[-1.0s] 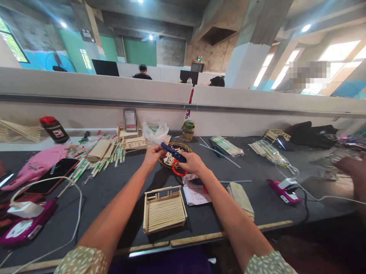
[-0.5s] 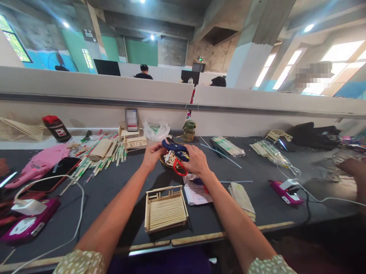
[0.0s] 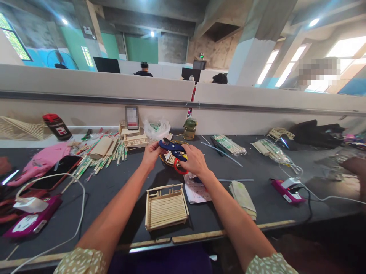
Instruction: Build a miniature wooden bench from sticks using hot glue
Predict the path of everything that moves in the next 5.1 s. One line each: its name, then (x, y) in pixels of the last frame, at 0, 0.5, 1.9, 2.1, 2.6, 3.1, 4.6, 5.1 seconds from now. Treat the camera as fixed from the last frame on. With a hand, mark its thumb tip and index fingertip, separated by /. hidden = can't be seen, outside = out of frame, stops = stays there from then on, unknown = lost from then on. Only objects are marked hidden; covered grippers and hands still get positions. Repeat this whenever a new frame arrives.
blue-handled cutters: (173, 148) (172, 148) (171, 149) (172, 148) (180, 144) (172, 147) (178, 165) (178, 165)
short wooden stick: (160, 145) (159, 145) (158, 146) (160, 145) (164, 145) (160, 147) hidden (149, 193)
left hand: (166, 147)/(166, 145) (166, 148)/(166, 146) (166, 147)/(165, 146) (164, 146)/(164, 145) (163, 148)/(163, 145) (160, 150)/(160, 147) (142, 188)/(144, 183) (148, 196)/(153, 195)
right hand: (180, 160)/(181, 148) (179, 161)/(180, 147) (179, 161)/(179, 150) (180, 159)/(181, 148) (183, 154)/(187, 148) (177, 159)/(181, 149) (159, 196)/(159, 196) (154, 196)/(153, 196)

